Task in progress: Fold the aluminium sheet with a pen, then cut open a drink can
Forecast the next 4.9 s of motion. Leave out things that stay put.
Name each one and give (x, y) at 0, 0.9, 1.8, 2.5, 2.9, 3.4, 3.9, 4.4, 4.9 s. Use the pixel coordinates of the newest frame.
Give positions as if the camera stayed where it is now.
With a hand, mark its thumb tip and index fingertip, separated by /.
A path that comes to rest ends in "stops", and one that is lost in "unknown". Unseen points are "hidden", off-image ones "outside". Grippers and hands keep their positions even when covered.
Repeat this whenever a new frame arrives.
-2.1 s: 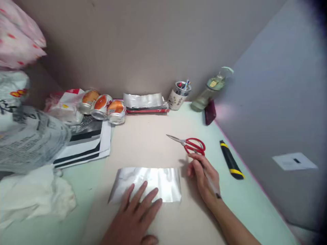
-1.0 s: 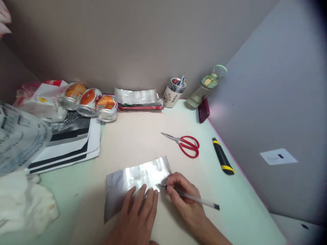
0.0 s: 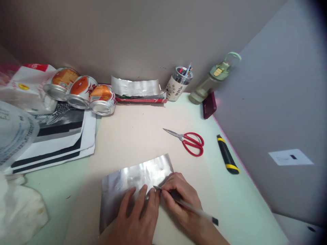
clear pen with black ends: (186, 204) (191, 205) (193, 205) (196, 204) stops
left hand: (159, 229)/(158, 197) (164, 238)/(160, 196) (172, 237)/(162, 192) (171, 233)/(162, 191) (173, 234)/(162, 192) (171, 231)/(162, 191) (169, 231)/(162, 192) (166, 233)/(162, 192) (170, 235)/(162, 191)
right hand: (164, 190)/(164, 197) (171, 184)/(170, 192) (174, 183)/(174, 192) (177, 182)/(177, 191) (178, 182)/(178, 191) (178, 183)/(178, 194) (181, 181)/(180, 191) stops

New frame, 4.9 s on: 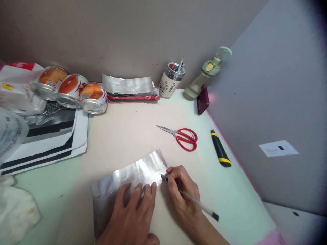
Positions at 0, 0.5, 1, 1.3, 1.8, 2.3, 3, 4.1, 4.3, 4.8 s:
flat silver aluminium sheet: (130, 181) (130, 181) (135, 173) (153, 169) stops
clear pen with black ends: (189, 196) (194, 195) (196, 197) (198, 194) (185, 197) (185, 200) (183, 202) (183, 203) (185, 199) (184, 202)
left hand: (164, 227)/(156, 186) (162, 229)/(156, 187) (164, 232)/(155, 190) (162, 214)/(152, 196) (151, 194)/(153, 178) (148, 197)/(154, 174) stops
right hand: (172, 175)/(171, 186) (174, 175)/(174, 186) (172, 183)/(174, 188) (172, 183)/(168, 184) (163, 189)/(165, 196) (162, 189)/(165, 198) stops

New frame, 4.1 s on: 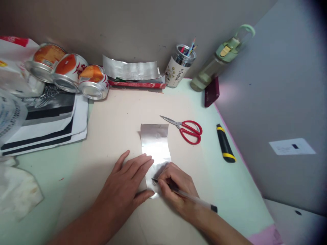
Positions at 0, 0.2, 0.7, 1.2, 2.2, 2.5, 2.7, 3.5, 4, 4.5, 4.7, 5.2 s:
clear pen with black ends: (184, 194) (187, 191) (185, 194) (185, 192) (198, 176) (180, 185) (179, 184) (176, 184) (176, 184) (178, 184) (178, 183) (191, 161)
left hand: (149, 184)/(155, 162) (149, 185)/(155, 162) (149, 185)/(155, 162) (149, 186)/(155, 162) (145, 189)/(150, 153) (146, 188)/(151, 153) (146, 187)/(151, 153) (145, 186)/(151, 153) (146, 186)/(151, 154) (145, 187)/(151, 154) (145, 187)/(151, 153) (143, 185)/(151, 152)
right hand: (160, 179)/(163, 189) (163, 179)/(166, 189) (161, 180)/(165, 189) (161, 179)/(165, 189) (170, 175)/(168, 175) (158, 175)/(154, 180) (157, 173)/(155, 179) (153, 176)/(154, 182) (153, 181)/(155, 187) (154, 184)/(157, 190) (155, 184)/(159, 191) (172, 162)/(166, 163)

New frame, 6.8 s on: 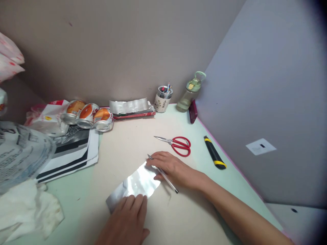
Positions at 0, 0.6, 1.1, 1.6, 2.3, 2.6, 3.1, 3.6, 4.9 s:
flat silver aluminium sheet: (135, 185) (138, 188) (140, 194) (142, 194) stops
clear pen with black ends: (163, 174) (156, 160) (178, 166) (171, 183) (169, 185) (169, 185) (169, 185) (167, 187) (172, 184)
left hand: (137, 223)/(148, 200) (129, 209)/(149, 194) (130, 220)/(147, 187) (135, 223)/(153, 185) (134, 222)/(154, 184) (135, 224)/(156, 185) (135, 223)/(156, 185) (133, 222)/(152, 190) (136, 223)/(154, 188)
right hand: (155, 176)/(146, 166) (140, 162)/(132, 161) (161, 164)/(157, 168) (155, 178)/(155, 181) (153, 178)/(154, 183) (153, 178)/(155, 184) (152, 181)/(155, 186) (150, 184)/(154, 189) (156, 177)/(157, 183)

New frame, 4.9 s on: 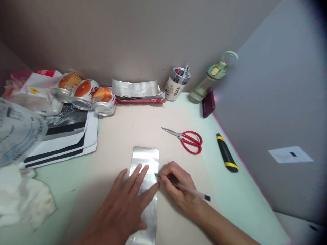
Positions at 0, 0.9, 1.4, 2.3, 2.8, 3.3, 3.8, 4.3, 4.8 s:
clear pen with black ends: (182, 186) (183, 186) (184, 185) (185, 184) (184, 185) (184, 185) (185, 184) (188, 178) (184, 184)
left hand: (136, 217)/(158, 185) (135, 215)/(158, 185) (137, 214)/(158, 186) (139, 217)/(158, 187) (134, 217)/(158, 187) (135, 217)/(159, 186) (141, 222)/(158, 188) stops
right hand: (163, 175)/(165, 183) (163, 180)/(166, 187) (165, 182)/(169, 188) (166, 175)/(164, 179) (165, 177)/(165, 183) (164, 179)/(165, 186) (165, 182)/(166, 188) (168, 176)/(168, 182) (164, 175)/(164, 181)

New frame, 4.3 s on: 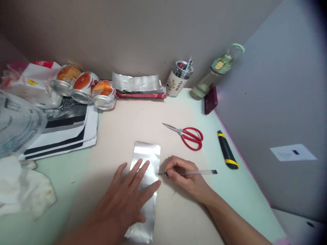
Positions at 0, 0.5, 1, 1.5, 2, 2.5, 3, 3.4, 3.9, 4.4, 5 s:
clear pen with black ends: (188, 173) (184, 178) (183, 179) (183, 179) (185, 174) (184, 178) (183, 179) (183, 179) (185, 177) (193, 176) (193, 207)
left hand: (140, 214)/(157, 183) (141, 214)/(159, 182) (137, 213)/(159, 181) (139, 216)/(160, 181) (141, 217)/(159, 183) (144, 219)/(158, 183) (139, 217)/(158, 182) (136, 215)/(159, 182) (138, 214)/(159, 184) (129, 214)/(157, 182) (139, 197)/(148, 189)
right hand: (167, 171)/(168, 176) (164, 170)/(163, 176) (163, 171)/(164, 178) (162, 175)/(166, 182) (165, 174)/(168, 181) (164, 170)/(165, 176) (162, 172)/(164, 178) (162, 176)/(165, 182) (164, 175)/(167, 183) (172, 165)/(163, 155) (171, 181)/(162, 173)

